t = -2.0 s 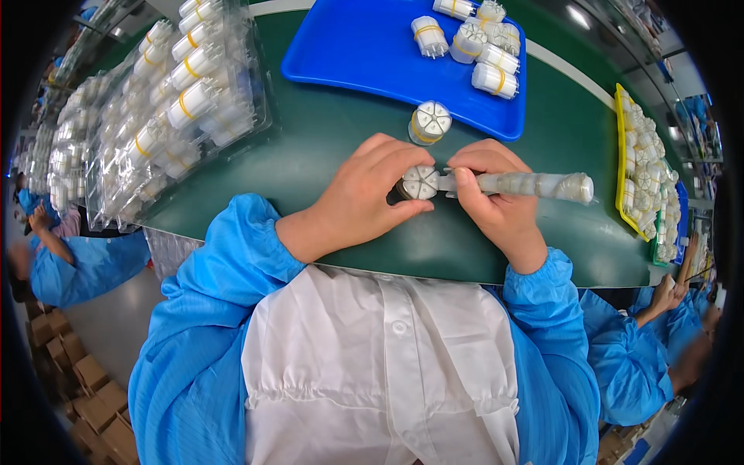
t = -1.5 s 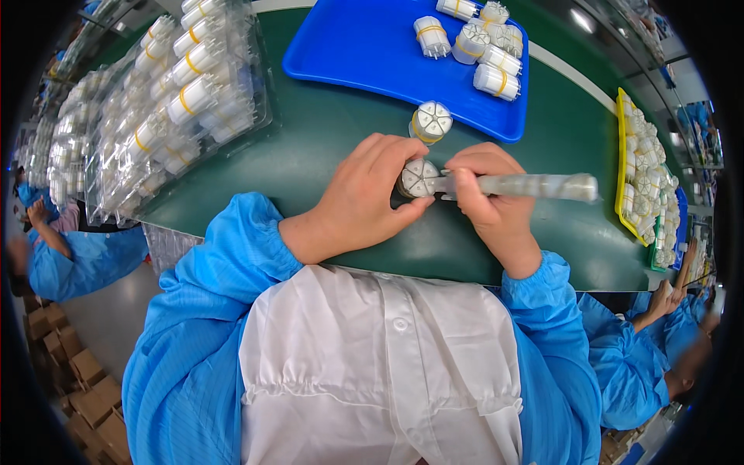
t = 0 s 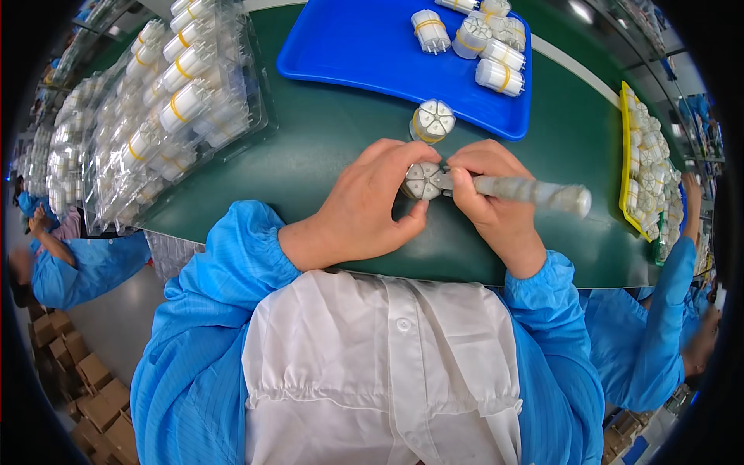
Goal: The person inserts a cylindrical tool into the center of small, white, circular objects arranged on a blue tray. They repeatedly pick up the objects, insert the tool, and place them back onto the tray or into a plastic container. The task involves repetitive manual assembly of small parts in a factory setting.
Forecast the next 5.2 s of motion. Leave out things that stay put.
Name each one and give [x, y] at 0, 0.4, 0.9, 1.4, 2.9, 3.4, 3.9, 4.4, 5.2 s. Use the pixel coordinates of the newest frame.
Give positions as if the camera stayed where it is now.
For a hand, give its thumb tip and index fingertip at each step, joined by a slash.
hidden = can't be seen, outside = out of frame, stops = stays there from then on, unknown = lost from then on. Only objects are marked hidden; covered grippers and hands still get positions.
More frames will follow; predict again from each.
tape-wrapped cylindrical hand tool: [517, 191] [525, 184] [546, 167] [555, 159] [546, 176] [539, 171] [533, 170] [533, 163] [554, 151]
white bundle with yellow band: [422, 181] [421, 180] [385, 156] hidden [350, 121] stops
white bundle with yellow band: [431, 121] [431, 121] [431, 121] [431, 121] [447, 162] [448, 161] [450, 161] [450, 160] [423, 196]
left hand: [421, 203]/[435, 153] [424, 205]/[429, 150] [393, 172]/[393, 128] [378, 142]/[403, 93] [448, 181]/[459, 128] [443, 176]/[453, 132] [443, 172]/[458, 132] [441, 172]/[459, 126] [422, 211]/[439, 157]
right hand: [449, 171]/[453, 168] [455, 166]/[459, 163] [480, 150]/[479, 150] [494, 137]/[492, 142] [478, 153]/[481, 155] [476, 151]/[480, 150] [473, 151]/[478, 150] [475, 145]/[479, 147] [497, 136]/[495, 141]

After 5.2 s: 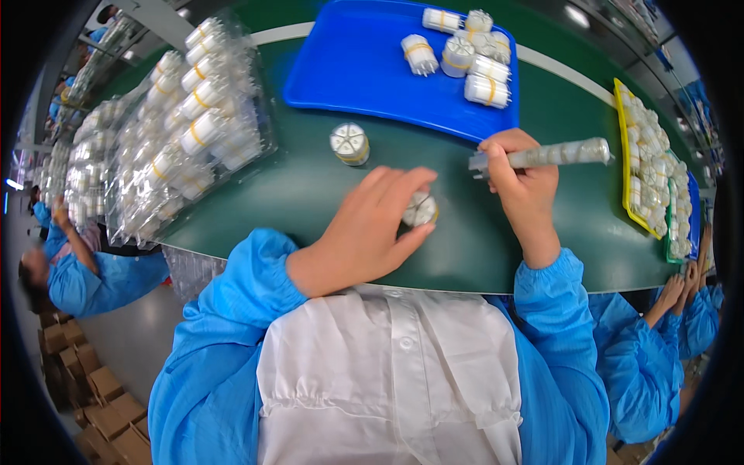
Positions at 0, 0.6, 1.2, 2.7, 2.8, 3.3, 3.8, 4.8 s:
tape-wrapped cylindrical hand tool: [542, 156] [526, 167] [515, 168] [545, 165] [538, 166] [522, 175] [525, 169] [527, 163]
white bundle with yellow band: [350, 144] [362, 132] [146, 100] hidden hidden hidden hidden hidden
white bundle with yellow band: [418, 55] [418, 55] [418, 55] [432, 155] [434, 167] [443, 174] stops
left hand: [420, 224]/[430, 171] [370, 154]/[354, 113] [152, 96]/[136, 88] [435, 167]/[438, 128] [438, 184]/[440, 145] [443, 189]/[454, 150] [445, 189]/[454, 139] [445, 192]/[451, 142]
right hand: [486, 147]/[485, 152] [481, 157]/[483, 161] [473, 160]/[475, 163] [485, 149]/[487, 153] [479, 152]/[482, 155] [462, 160]/[468, 161] [467, 157]/[471, 158] [473, 156]/[476, 158]

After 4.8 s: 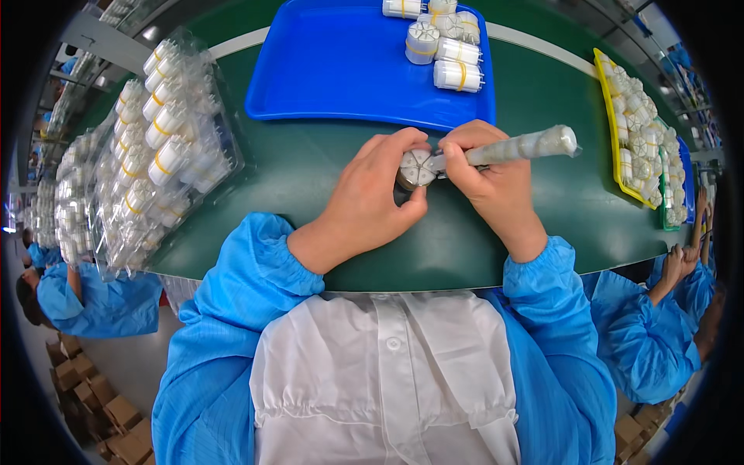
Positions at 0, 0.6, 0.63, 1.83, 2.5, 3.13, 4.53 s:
tape-wrapped cylindrical hand tool: [506, 150] [507, 151] [506, 151] [525, 142] [512, 151] stops
white bundle with yellow band: [416, 169] [417, 168] [417, 167] hidden [302, 138] stops
white bundle with yellow band: [422, 42] [422, 42] [422, 42] hidden [424, 168] stops
left hand: [421, 189]/[421, 136] [420, 188]/[425, 135] [422, 188]/[427, 136] [430, 53]/[424, 27] [431, 185]/[433, 142] [423, 182]/[427, 125] [421, 184]/[422, 126]
right hand: [446, 149]/[450, 150] [444, 148]/[446, 150] [443, 148]/[445, 149] [464, 129]/[467, 133] [449, 147]/[453, 150] stops

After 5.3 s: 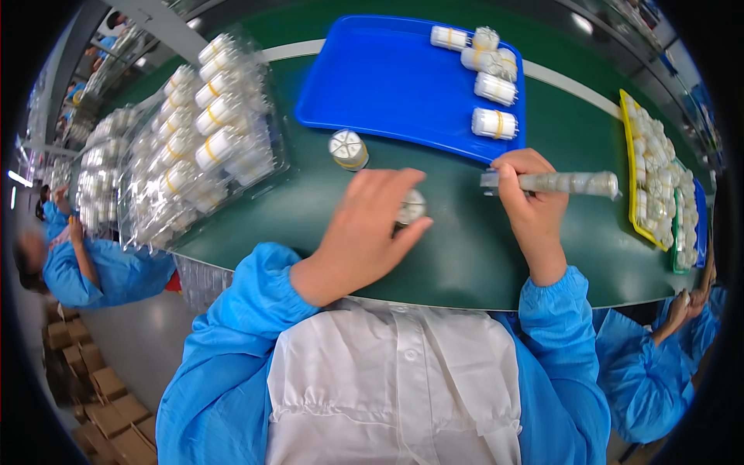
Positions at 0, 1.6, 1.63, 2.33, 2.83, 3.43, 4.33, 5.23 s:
tape-wrapped cylindrical hand tool: [551, 183] [517, 200] [515, 203] [494, 203] [543, 182] [532, 188] stops
white bundle with yellow band: [479, 59] [479, 59] [479, 59] [488, 63] [448, 82] [449, 190] stops
left hand: [417, 218]/[417, 170] [138, 106]/[136, 108] [142, 109]/[140, 111] [476, 75]/[494, 54] [456, 97]/[455, 60] [447, 208]/[452, 167] [451, 208]/[461, 172] [444, 205]/[462, 159]
right hand: [496, 168]/[497, 172] [477, 188]/[478, 191] [475, 190]/[477, 193] [462, 186]/[473, 188] [490, 168]/[497, 173] [474, 176]/[478, 179] stops

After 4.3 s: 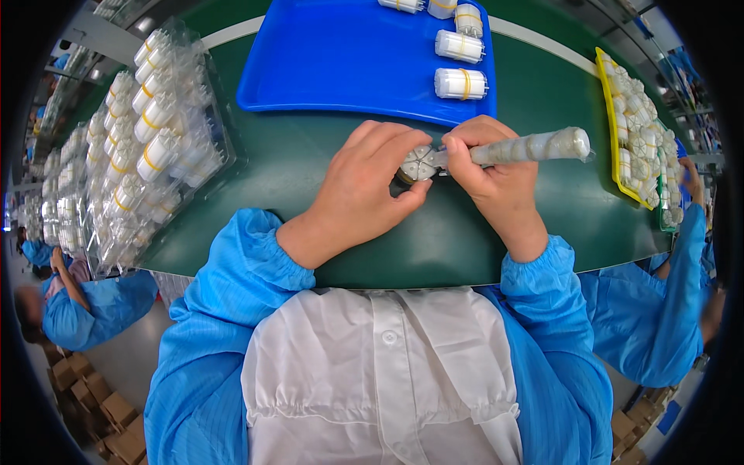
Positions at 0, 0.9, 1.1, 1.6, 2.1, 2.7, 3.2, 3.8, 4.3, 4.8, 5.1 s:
tape-wrapped cylindrical hand tool: [515, 150] [513, 151] [503, 155] [505, 150] [506, 152] [541, 140] [572, 124] [515, 146] [524, 147] [515, 146] [504, 152]
white bundle with yellow band: [417, 164] [416, 159] [415, 159] [414, 159] [416, 161] [324, 132] [316, 132] stops
white bundle with yellow band: [460, 84] [460, 84] [460, 84] [460, 84] [460, 84] [460, 84] [439, 117] [414, 157] [415, 160] stops
left hand: [421, 180]/[428, 139] [412, 178]/[428, 125] [413, 172]/[426, 121] [416, 176]/[425, 121] [418, 182]/[425, 124] [330, 130]/[327, 90] [460, 88]/[470, 60] [424, 181]/[423, 134] [422, 178]/[421, 130] [419, 176]/[421, 129] [420, 182]/[428, 128]
right hand: [443, 142]/[448, 145] [445, 140]/[448, 144] [438, 142]/[442, 143] [440, 141]/[444, 145] [441, 143]/[448, 145] [478, 116]/[480, 126] [517, 94]/[512, 101] [448, 137]/[453, 142] [453, 135]/[459, 135] [446, 138]/[452, 142] [440, 145]/[447, 145]

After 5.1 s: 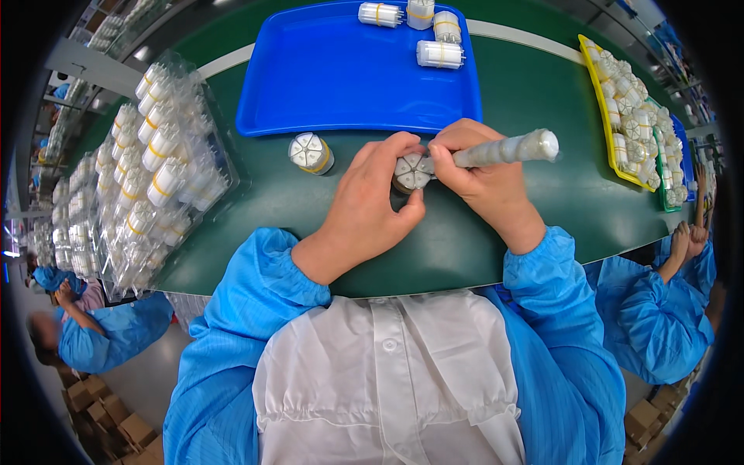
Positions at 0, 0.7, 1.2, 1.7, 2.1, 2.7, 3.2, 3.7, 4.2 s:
tape-wrapped cylindrical hand tool: [492, 152] [492, 155] [492, 162] [506, 151] [499, 146] [494, 138] [490, 157] [455, 176] [520, 137]
white bundle with yellow band: [310, 153] [310, 153] [310, 153] [310, 153] [170, 181] [81, 214] hidden hidden hidden
white bundle with yellow band: [412, 172] [412, 175] [413, 176] [322, 208] hidden hidden hidden hidden hidden
white bundle with yellow band: [439, 55] [439, 55] [439, 55] [439, 55] [439, 55] [439, 55] [439, 55] [451, 56] [403, 167]
left hand: [415, 190]/[416, 138] [411, 188]/[410, 132] [419, 195]/[419, 136] [335, 219]/[319, 165] [335, 163]/[310, 128] [92, 203]/[79, 200] [93, 175]/[94, 172] [443, 63]/[451, 36] [411, 187]/[404, 141]
right hand: [429, 152]/[437, 151] [428, 153]/[436, 154] [427, 158]/[435, 159] [443, 147]/[447, 153] [450, 144]/[452, 150] [450, 138]/[454, 147] [440, 156]/[442, 161] [413, 169]/[429, 167] [451, 135]/[455, 140]

